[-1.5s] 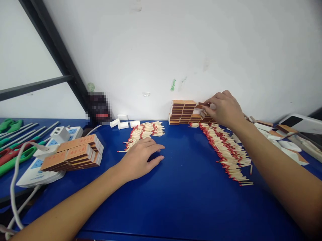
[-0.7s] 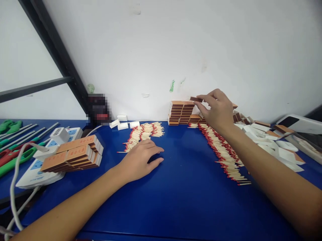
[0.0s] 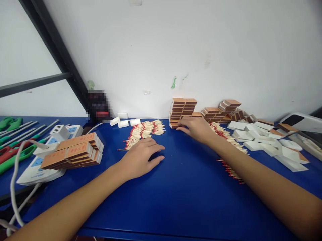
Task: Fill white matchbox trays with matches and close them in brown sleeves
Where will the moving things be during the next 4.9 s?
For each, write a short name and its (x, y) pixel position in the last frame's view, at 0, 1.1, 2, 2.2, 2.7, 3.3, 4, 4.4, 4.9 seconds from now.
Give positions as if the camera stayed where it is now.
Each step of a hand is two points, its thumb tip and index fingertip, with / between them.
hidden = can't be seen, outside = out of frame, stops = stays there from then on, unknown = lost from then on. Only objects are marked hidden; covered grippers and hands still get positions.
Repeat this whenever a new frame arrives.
white matchbox tray: (123, 123) (123, 123) (126, 124) (128, 127) (148, 129) (158, 153) (162, 159) (163, 156) (162, 154)
left hand: (164, 157)/(166, 151) (164, 157)/(166, 151) (122, 128)/(124, 129) (122, 129)/(124, 131) (148, 134)/(149, 130) (158, 159)/(161, 145) (159, 164)/(155, 157) (160, 163)/(155, 156) (159, 160)/(153, 153)
right hand: (178, 127)/(180, 129) (196, 119)/(195, 113) (201, 111)/(199, 112) (203, 110)/(201, 111) (158, 141)/(156, 140) (158, 134)/(160, 137) stops

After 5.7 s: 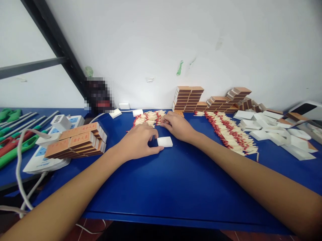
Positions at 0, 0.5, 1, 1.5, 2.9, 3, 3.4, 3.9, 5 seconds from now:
white matchbox tray: (165, 142) (163, 139) (160, 136) stops
red-tipped match: (160, 125) (162, 127) (160, 135) hidden hidden hidden hidden hidden hidden
left hand: (162, 148)/(155, 142) (160, 145)/(154, 140) (158, 142)/(152, 137) (160, 144)/(153, 139) (159, 142)/(153, 137) stops
right hand: (163, 124)/(162, 126) (164, 124)/(165, 127) (163, 133)/(165, 136) (166, 123)/(163, 125) (166, 125)/(165, 126) (165, 125)/(166, 127) (164, 124)/(165, 125) (166, 124)/(167, 126) (164, 123)/(160, 123)

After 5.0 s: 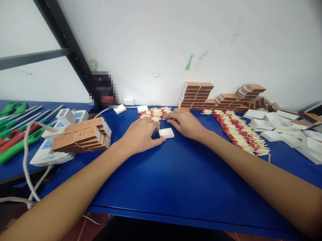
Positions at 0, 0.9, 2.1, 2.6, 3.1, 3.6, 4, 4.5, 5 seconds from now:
small bunch of matches: (166, 119) (165, 119) (167, 134) hidden hidden hidden hidden hidden hidden
red-tipped match: hidden hidden hidden (167, 123) (167, 122) (165, 131) hidden hidden hidden
red-tipped match: hidden hidden hidden hidden hidden hidden (171, 120) (170, 120) (166, 131)
right hand: (169, 120)/(164, 120) (169, 120)/(164, 120) (170, 120)/(171, 123) (169, 122)/(170, 123) (169, 121)/(168, 121) (167, 125)/(168, 128) (173, 120)/(174, 120) (173, 119)/(174, 121) (169, 128)/(171, 130)

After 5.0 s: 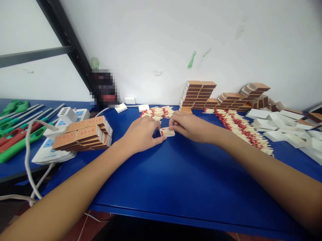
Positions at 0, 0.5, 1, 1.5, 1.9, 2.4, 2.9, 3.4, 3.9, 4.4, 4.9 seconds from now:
red-tipped match: hidden (170, 118) (169, 121) (166, 130) hidden hidden hidden hidden hidden hidden hidden
red-tipped match: hidden hidden hidden hidden (171, 119) (171, 118) (171, 118) (171, 120) (166, 130) hidden hidden
right hand: (170, 127)/(172, 129) (173, 119)/(168, 119) (172, 120)/(171, 121) (167, 128)/(170, 130) (174, 119)/(172, 118) (173, 118)/(169, 116) (173, 118)/(171, 117) (173, 119)/(175, 120) (166, 126)/(169, 129) (173, 118)/(165, 117) (171, 120)/(169, 122)

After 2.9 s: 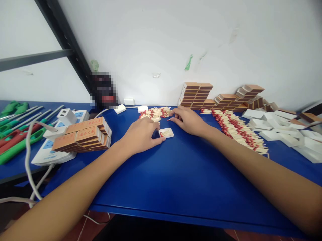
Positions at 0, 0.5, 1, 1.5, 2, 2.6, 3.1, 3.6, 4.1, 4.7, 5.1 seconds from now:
red-tipped match: (170, 119) (170, 121) (165, 131) hidden hidden hidden hidden hidden hidden hidden hidden
red-tipped match: hidden hidden hidden (169, 118) (170, 121) (171, 122) (168, 128) (167, 132) (164, 133) hidden hidden
right hand: (171, 119)/(170, 118) (172, 119)/(174, 121) (165, 127)/(168, 129) (172, 119)/(164, 118) (169, 121)/(168, 123) (177, 121)/(179, 123) (173, 126)/(175, 128) (170, 130)/(172, 133) (163, 133)/(166, 135) (174, 118)/(169, 117) (172, 120)/(172, 121)

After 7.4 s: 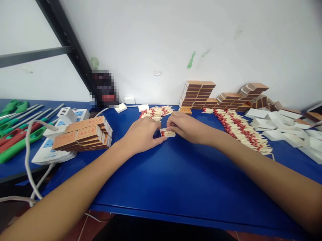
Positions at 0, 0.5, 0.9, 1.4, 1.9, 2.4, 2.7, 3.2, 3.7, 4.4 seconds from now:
right hand: (167, 127)/(171, 131) (168, 129)/(170, 132) (173, 118)/(165, 114) (171, 118)/(167, 118) (173, 117)/(171, 118) (176, 116)/(172, 118) (172, 118)/(172, 120) (174, 119)/(176, 124) (171, 120)/(172, 123) (172, 119)/(172, 122)

